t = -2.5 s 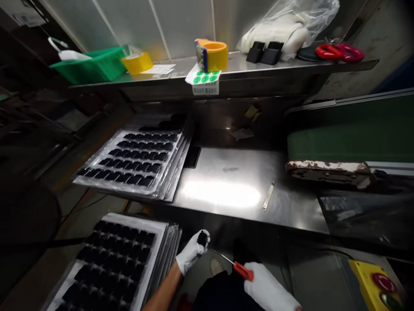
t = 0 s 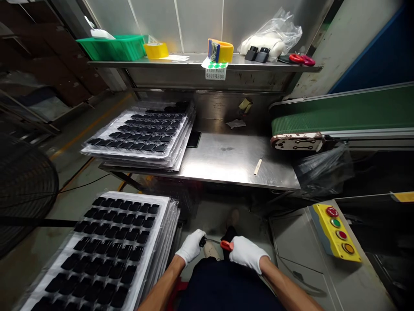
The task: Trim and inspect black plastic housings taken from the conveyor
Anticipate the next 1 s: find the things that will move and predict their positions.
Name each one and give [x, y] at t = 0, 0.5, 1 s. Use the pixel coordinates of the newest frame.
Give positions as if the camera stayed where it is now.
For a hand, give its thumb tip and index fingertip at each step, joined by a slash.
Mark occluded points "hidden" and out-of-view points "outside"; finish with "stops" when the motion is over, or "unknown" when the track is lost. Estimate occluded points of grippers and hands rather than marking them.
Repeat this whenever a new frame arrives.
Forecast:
black plastic housing: [202, 242] [197, 246] [199, 249]
left hand: [207, 241]/[206, 239] [204, 248]/[203, 248] [207, 244]/[208, 246]
right hand: [227, 256]/[233, 256] [227, 260]/[232, 259] [232, 264]/[237, 263]

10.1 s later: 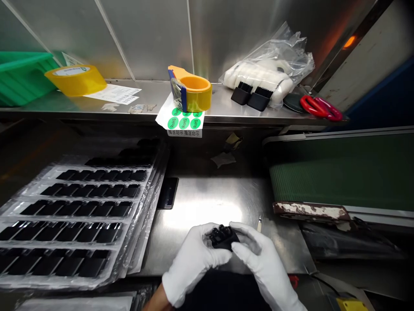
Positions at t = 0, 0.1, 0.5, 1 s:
black plastic housing: [223, 238] [227, 240] [225, 229] [219, 234]
left hand: [233, 259]/[234, 242] [235, 258]/[236, 245] [228, 226]/[236, 251] [213, 232]/[221, 211]
right hand: [229, 246]/[229, 226] [227, 246]/[227, 226] [228, 228]/[220, 229] [220, 234]/[221, 218]

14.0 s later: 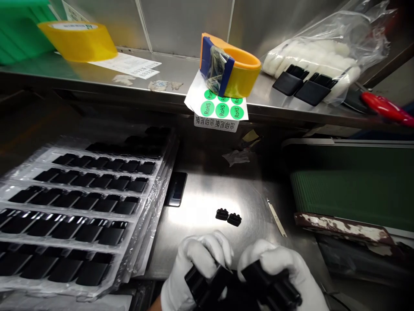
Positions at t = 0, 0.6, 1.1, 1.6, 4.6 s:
black plastic housing: [272, 286] [262, 277] [267, 262] [239, 254] [239, 254]
black plastic housing: [208, 286] [220, 267] [220, 260] [215, 270] outside
left hand: [231, 295]/[211, 285] [235, 284]/[236, 264] [232, 276]/[232, 254] [210, 251]/[229, 259] [219, 290]/outside
right hand: [264, 308]/[265, 283] [253, 282]/[242, 256] [249, 269]/[249, 245] [248, 235]/[249, 231] outside

